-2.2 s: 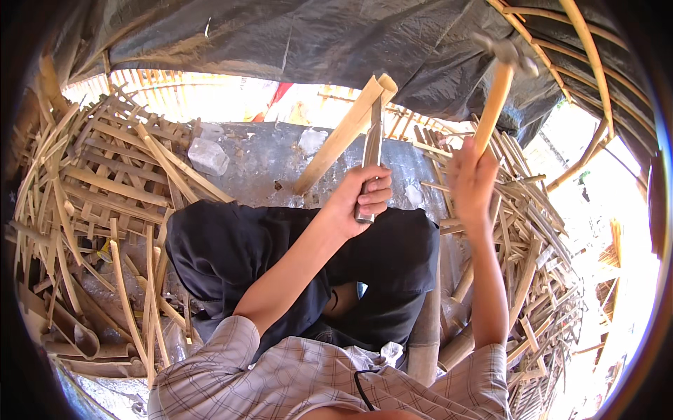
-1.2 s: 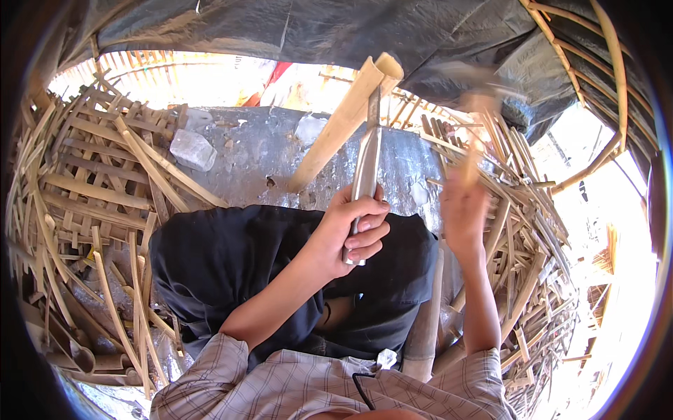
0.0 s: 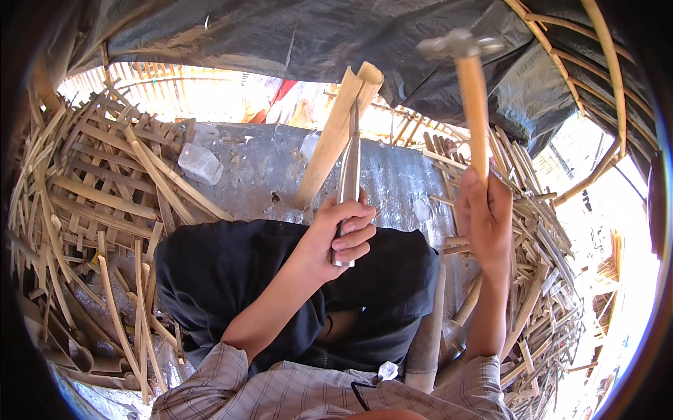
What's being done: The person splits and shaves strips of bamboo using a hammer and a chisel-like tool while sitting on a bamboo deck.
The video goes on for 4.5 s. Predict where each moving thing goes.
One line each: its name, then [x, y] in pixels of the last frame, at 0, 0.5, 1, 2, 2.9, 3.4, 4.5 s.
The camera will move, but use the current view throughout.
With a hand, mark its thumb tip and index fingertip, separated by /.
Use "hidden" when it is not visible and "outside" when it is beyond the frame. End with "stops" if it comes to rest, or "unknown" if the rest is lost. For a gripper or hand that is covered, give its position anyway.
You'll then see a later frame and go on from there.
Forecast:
wooden-handled hammer: [474, 105] [503, 117] [418, 126] [404, 136] [425, 96] [426, 115] [434, 108]
metal chisel-like blade: [349, 181] [351, 179] [348, 179] [331, 177] [336, 180] [337, 177] [326, 179]
wide half-round bamboo piece: [335, 139] [339, 138] [334, 140] [319, 131] [329, 133] stops
left hand: [368, 209]/[363, 204] [366, 205]/[364, 201] [369, 205]/[361, 202] [356, 200]/[351, 195] [358, 203]/[353, 200] [357, 200]/[351, 198] [346, 194]/[336, 197]
right hand: [455, 174]/[458, 205] [446, 165]/[445, 191] [426, 174]/[430, 196] [425, 181]/[433, 199] [417, 164]/[419, 180] [412, 165]/[416, 188] [416, 169]/[419, 188]

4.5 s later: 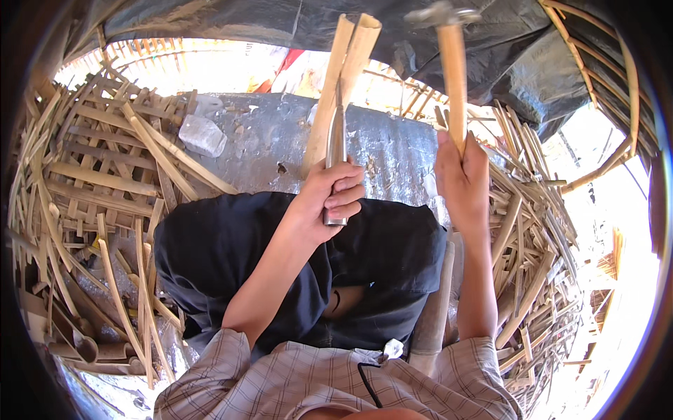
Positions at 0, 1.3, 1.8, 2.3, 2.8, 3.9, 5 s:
wooden-handled hammer: [454, 79] [446, 93] [386, 134] [390, 119] [431, 97] [379, 136] [437, 98]
metal chisel-like blade: [336, 149] [346, 154] [346, 159] [342, 155] [341, 157] [342, 160] [346, 164]
wide half-round bamboo piece: [339, 97] [342, 100] [346, 104] [338, 102] [337, 103] [343, 100] [350, 111]
narrow bamboo strip: [330, 84] [335, 88] [338, 94] [332, 87] [332, 91] [335, 88] [345, 101]
left hand: [358, 165]/[347, 168] [368, 172]/[360, 170] [370, 176]/[361, 175] [366, 174]/[358, 172] [367, 173]/[354, 175] [365, 175]/[352, 179] [366, 180]/[350, 187]
right hand: [433, 141]/[436, 162] [426, 145]/[427, 170] [410, 161]/[419, 176] [413, 156]/[422, 173] [428, 143]/[433, 174] [396, 166]/[409, 181] [413, 151]/[416, 170]

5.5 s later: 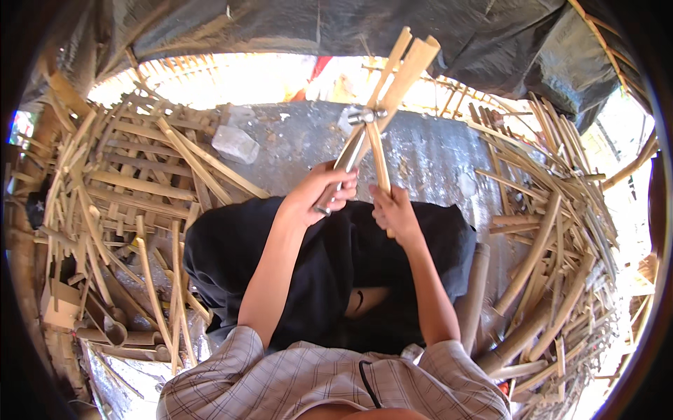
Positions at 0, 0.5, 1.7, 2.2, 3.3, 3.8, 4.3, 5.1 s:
wooden-handled hammer: [377, 155] [357, 176] [386, 236] [424, 86] [380, 152] [393, 129] [367, 148] [435, 122]
metal chisel-like blade: [345, 162] [300, 163] [328, 106] [317, 126] [310, 141] [302, 135] [308, 146] [309, 137]
wide half-round bamboo piece: [391, 100] [377, 113] [374, 109] [367, 111] [373, 113] [360, 106] [379, 107] [369, 102]
narrow bamboo strip: [380, 86] hidden hidden hidden [367, 97] hidden hidden hidden
left hand: [352, 174]/[349, 173] [292, 177]/[281, 164] [313, 128]/[326, 102] [285, 155]/[313, 125] [279, 163]/[309, 135] [272, 160]/[299, 133] [275, 171]/[304, 144] [295, 160]/[305, 137]
right hand: [372, 186]/[382, 203] [353, 217]/[362, 230] [391, 281]/[397, 283] [423, 139]/[423, 169] [389, 181]/[392, 201] [380, 165]/[390, 182] [380, 176]/[389, 192] [399, 151]/[398, 166]

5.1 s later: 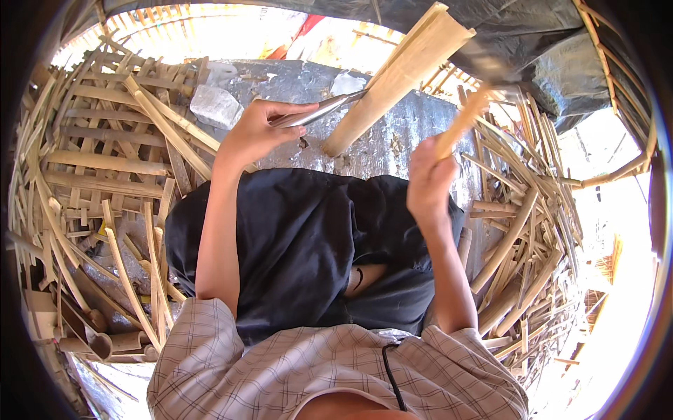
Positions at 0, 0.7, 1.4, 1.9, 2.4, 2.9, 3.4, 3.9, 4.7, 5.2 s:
wooden-handled hammer: [463, 120] [385, 156] [452, 81] [422, 94] [373, 130] [379, 136] [368, 158] [385, 128] [363, 145] [359, 142]
metal chisel-like blade: [319, 109] [309, 105] [316, 114] [319, 116] [318, 122] [317, 118] [311, 115] [310, 122] [309, 126] [305, 129]
wide half-round bamboo piece: [394, 82] [369, 66] [385, 86] [392, 86] [397, 85] [391, 78] [378, 76] [389, 77] [388, 85] [389, 82]
left hand: [300, 134]/[313, 109] [294, 129]/[302, 105] [298, 136]/[310, 113] [301, 137]/[316, 114] [301, 138]/[317, 116] [300, 139]/[317, 117] [292, 140]/[310, 119] [291, 142]/[308, 123] [287, 147]/[307, 131] [281, 148]/[300, 134]
right hand: [422, 142]/[415, 154] [406, 177]/[411, 189] [422, 131]/[420, 141] [407, 134]/[409, 142] [381, 162]/[389, 166] [391, 163]/[398, 172] [378, 177]/[386, 192] [394, 163]/[401, 181] [366, 173]/[374, 182] [362, 171]/[367, 186]

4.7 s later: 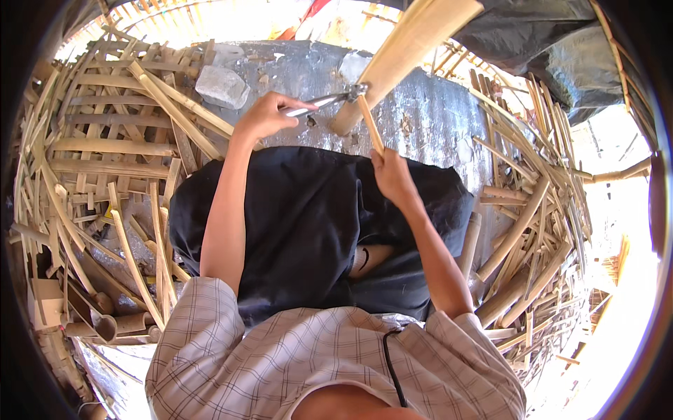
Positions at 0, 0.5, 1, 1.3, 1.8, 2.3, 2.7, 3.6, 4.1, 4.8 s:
wooden-handled hammer: [370, 123] [366, 120] [344, 151] [388, 101] [357, 132] [364, 83] [372, 128] [357, 142] [354, 146] [368, 134]
metal chisel-like blade: [316, 104] [311, 107] [310, 110] [314, 108] [316, 115] [309, 118] [317, 121] [250, 161] [273, 145] [273, 145]
wide half-round bamboo piece: [395, 63] [397, 60] [388, 55] [388, 66] [395, 67] [383, 65] [397, 116] stops
narrow bamboo strip: hidden [382, 44] [373, 45] [373, 56] [375, 58] [320, 59] [313, 60] [282, 105] [276, 104] [319, 73]
left hand: [293, 125]/[313, 108] [286, 126]/[306, 112] [284, 127]/[304, 113] [289, 130]/[309, 116] [286, 134]/[307, 121] [284, 133]/[304, 121] [292, 135]/[310, 125] [233, 169]/[239, 156] [277, 125]/[300, 109] [299, 89]/[321, 84]
right hand: [373, 151]/[381, 161] [369, 150]/[375, 165] [357, 165]/[366, 178] [374, 132]/[376, 142] [359, 155]/[366, 163] [371, 115]/[376, 120] [376, 148]/[381, 148] [376, 152]/[376, 152] [369, 153]/[368, 155] [379, 151]/[382, 144]

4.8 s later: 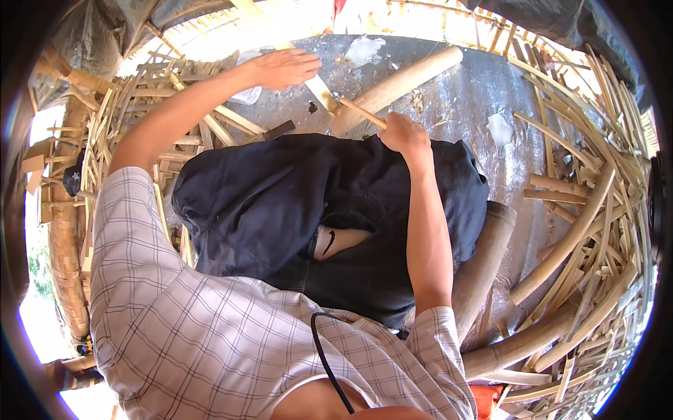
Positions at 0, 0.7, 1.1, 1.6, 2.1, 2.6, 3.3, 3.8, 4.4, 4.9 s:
wooden-handled hammer: [363, 112] [367, 95] [369, 93] [387, 67] [435, 52] [400, 76] [353, 138] [353, 138] [353, 138] hidden
wide half-round bamboo piece: [397, 88] [392, 78] [394, 76] [392, 48] [364, 6] [250, 30] [315, 11] [309, 25] [465, 116] [419, 215]
narrow bamboo strip: [294, 61] [235, 61] [243, 79] [262, 70] [251, 7] [205, 65] [244, 56] [165, 15] [75, 56] hidden
left hand: [291, 79]/[309, 71] [275, 80]/[279, 77] [278, 80]/[270, 89] [272, 64]/[272, 67] [262, 22]/[258, 18] [195, 14]/[214, 29] outside/[289, 28] [186, 2]/[188, 5] [82, 49]/[82, 47] unknown
right hand: [384, 131]/[391, 124] [381, 120]/[391, 119] [380, 117]/[390, 117] [379, 97]/[386, 108] [410, 78]/[421, 96] [406, 101]/[413, 105] [263, 51]/[295, 19] [250, 21]/[261, 30] [408, 111]/[451, 106] [359, 205]/[402, 178]

